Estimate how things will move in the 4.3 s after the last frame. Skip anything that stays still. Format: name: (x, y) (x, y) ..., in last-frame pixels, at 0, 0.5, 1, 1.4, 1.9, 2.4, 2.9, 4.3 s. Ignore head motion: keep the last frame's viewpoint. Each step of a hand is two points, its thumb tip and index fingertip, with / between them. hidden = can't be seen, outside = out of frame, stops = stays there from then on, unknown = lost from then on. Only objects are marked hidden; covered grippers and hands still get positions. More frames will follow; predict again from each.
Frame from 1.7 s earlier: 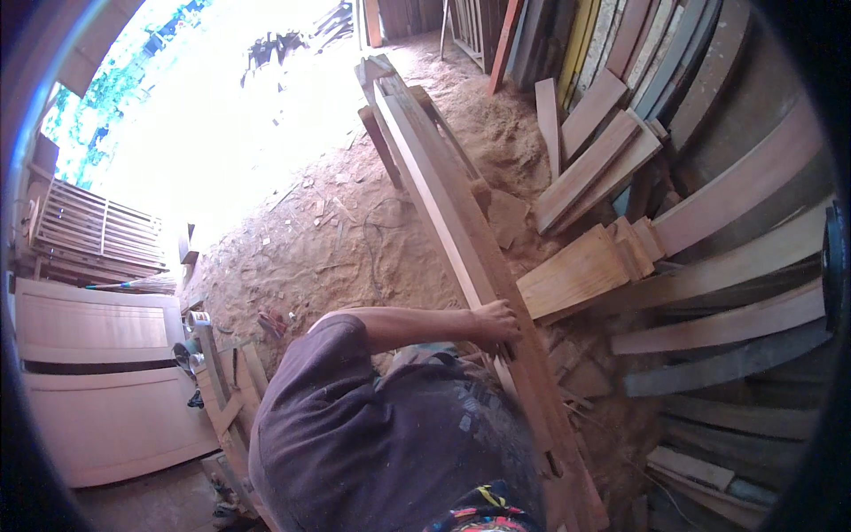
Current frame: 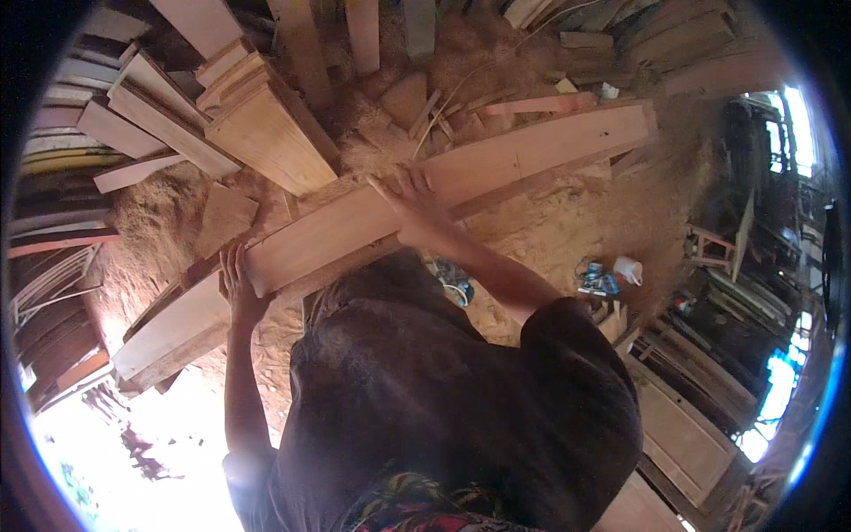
long wooden plank: (348, 223) (309, 214) (324, 178) (294, 171) stops
blue electric router with white cord: (455, 285) (455, 285) (455, 285) (455, 285) (455, 285) (455, 285) (455, 285) (291, 377)
left hand: (275, 292)/(237, 245) (276, 284)/(233, 240) (287, 262)/(247, 220) (288, 261)/(249, 222) (285, 248)/(256, 211) (407, 203)/(407, 150) (423, 214)/(429, 167) (265, 331)/(250, 316)
right hand: (399, 219)/(369, 174) (391, 219)/(377, 173) (407, 292)/(418, 278) (412, 339)/(417, 335) (420, 328)/(423, 329) (412, 361)/(410, 363) (462, 316)/(454, 314) (328, 393)/(328, 365)

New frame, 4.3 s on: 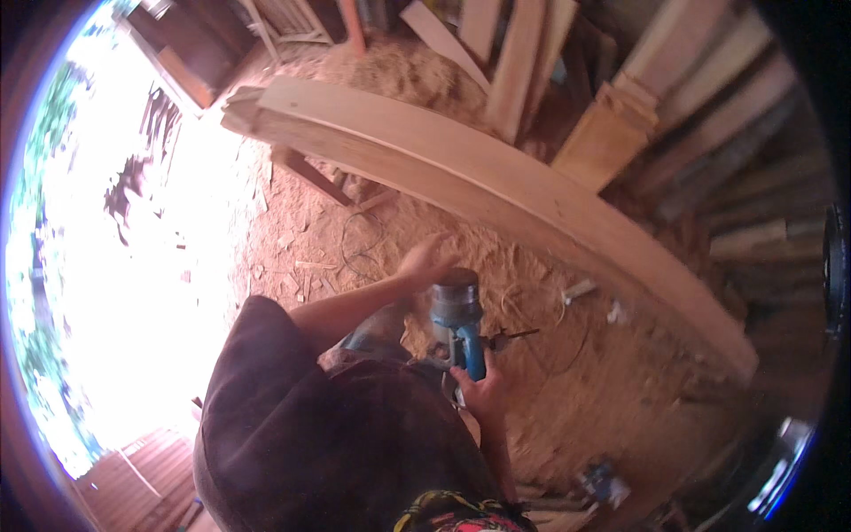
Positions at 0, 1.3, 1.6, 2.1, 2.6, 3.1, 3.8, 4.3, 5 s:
blue electric router with white cord: (457, 317) (407, 113) (356, 39) (283, 48) (297, 53) (285, 61) (297, 63) (325, 68) (380, 80)
left hand: (457, 257)/(447, 232) (281, 58)/(334, 42) (286, 110)/(275, 125) (301, 112)/(281, 120) (296, 95)/(278, 119) (297, 94)/(271, 123) (308, 99)/(275, 124) (330, 105)/(293, 128) (384, 124)/(337, 142)
right hand: (454, 368)/(479, 345) (458, 190)/(462, 172) (394, 80)/(399, 72) (312, 65)/(316, 61) (326, 83)/(328, 79) (318, 85)/(317, 80) (339, 90)/(336, 86) (371, 98)/(369, 94) (431, 119)/(430, 115)

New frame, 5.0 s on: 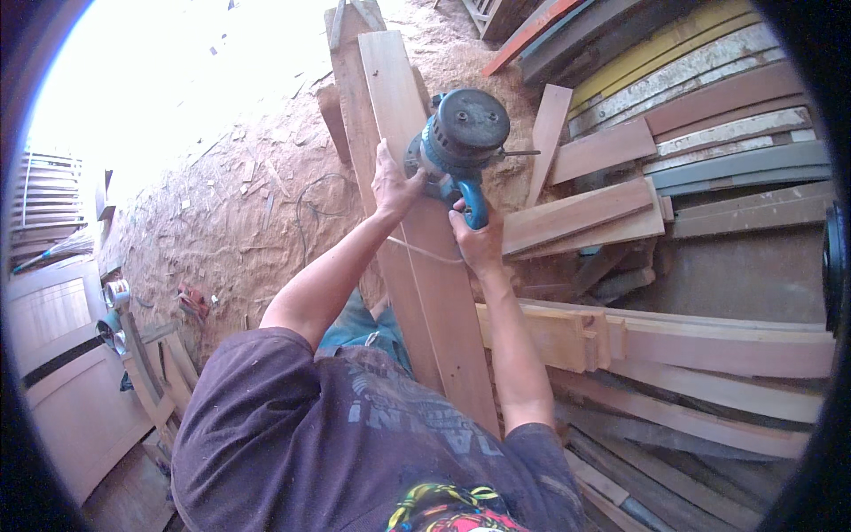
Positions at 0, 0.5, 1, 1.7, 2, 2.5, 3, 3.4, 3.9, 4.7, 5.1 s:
blue electric router with white cord: (459, 144) (479, 213) (501, 288) (512, 361) (513, 389) (517, 435) (526, 451) (526, 462) (527, 470) (515, 508) (519, 517)
left hand: (424, 169)/(380, 140) (442, 231)/(396, 199) (464, 298)/(420, 263) (474, 363)/(439, 336) (479, 394)/(443, 369) (488, 435)/(450, 415) (496, 453)/(460, 435) (498, 460)/(466, 446) (498, 469)/(474, 458) (499, 500)/(474, 489) (501, 511)/(479, 501)
right hand: (454, 212)/(457, 208) (473, 282)/(477, 281) (491, 348)/(495, 346) (499, 410)/(502, 407) (502, 437)/(504, 435) (505, 472)/(508, 470) (511, 478)/(514, 477) (514, 486)/(517, 486) (512, 494)/(518, 491) (511, 529)/(515, 525) outside

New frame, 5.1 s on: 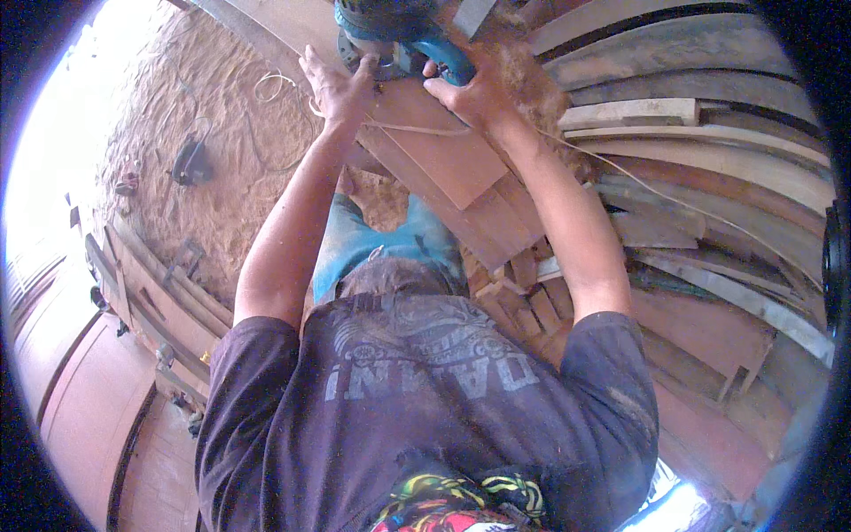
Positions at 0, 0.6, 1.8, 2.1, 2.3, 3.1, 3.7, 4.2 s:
blue electric router with white cord: (392, 24) (448, 71) (531, 143) (496, 108) (467, 113) outside hidden hidden
left hand: (374, 58)/(302, 47) (427, 112)/(357, 87) (445, 257)/(427, 200) (331, 229)/(322, 222) (266, 222)/(261, 222) (118, 366)/(117, 353) (109, 310)/(112, 292) unknown
right hand: (426, 81)/(427, 70) (489, 151)/(491, 143) (552, 232)/(554, 210) (513, 206)/(521, 181) (476, 218)/(494, 186) (226, 528)/(228, 531) outside unknown

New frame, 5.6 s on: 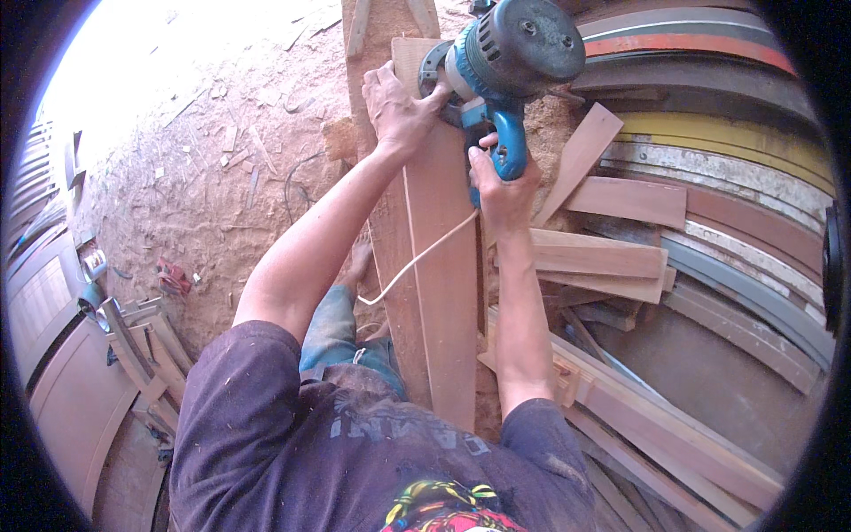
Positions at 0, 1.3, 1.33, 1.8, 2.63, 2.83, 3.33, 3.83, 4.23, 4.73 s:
blue electric router with white cord: (495, 66) (495, 154) (496, 153) (495, 183) (494, 251) (493, 272) (491, 312) (490, 339) (495, 360) (493, 388)
left hand: (447, 88)/(393, 64) (450, 170)/(395, 131) (450, 171)/(394, 132) (451, 200)/(398, 161) (456, 265)/(409, 228) (454, 279)/(410, 245) (452, 317)/(413, 287) (455, 343)/(423, 322) (463, 363)/(429, 341) (461, 388)/(433, 371)
right hand: (476, 152)/(482, 147) (475, 236)/(480, 233) (475, 238)/(480, 235) (477, 262)/(480, 260) (475, 318)/(479, 315) (475, 336)/(479, 332) (472, 365)/(477, 362) (474, 381)/(478, 381) (477, 397)/(480, 396) (476, 417)/(479, 416)

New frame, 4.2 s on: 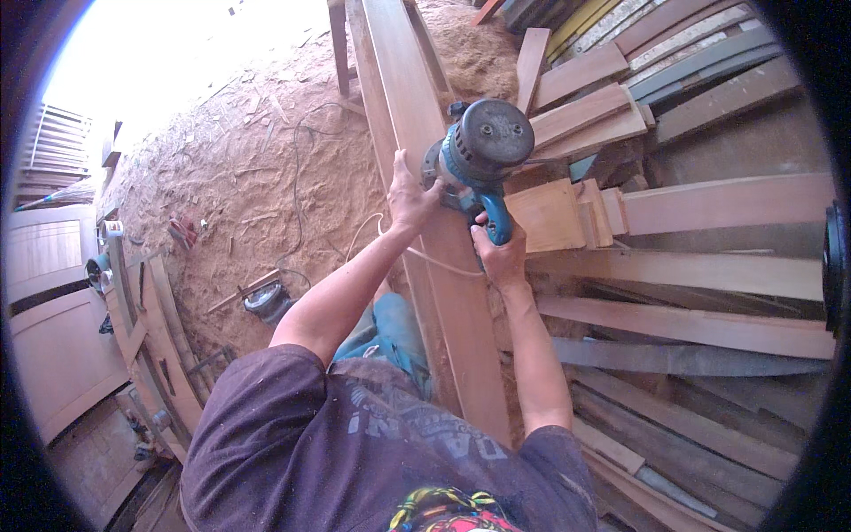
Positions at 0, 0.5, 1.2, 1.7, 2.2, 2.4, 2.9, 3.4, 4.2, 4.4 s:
blue electric router with white cord: (479, 153) (493, 205) (500, 231) (504, 259) (507, 284) (512, 301) (513, 334) (522, 379) (538, 412) (539, 419)
left hand: (446, 178)/(399, 151) (453, 224)/(410, 191) (460, 251)/(417, 217) (466, 278)/(419, 245) (472, 305)/(431, 276) (476, 318)/(438, 289) (480, 348)/(437, 319) (488, 390)/(454, 365) (499, 410)/(476, 391) (502, 419)/(477, 400)
right hand: (476, 227)/(479, 222) (487, 276)/(490, 271) (494, 304)/(497, 298) (497, 329)/(501, 326) (503, 353)/(506, 349) (504, 365)/(508, 361) (505, 397)/(510, 392) (509, 432)/(514, 426) (524, 455)/(529, 451) (524, 460)/(528, 457)

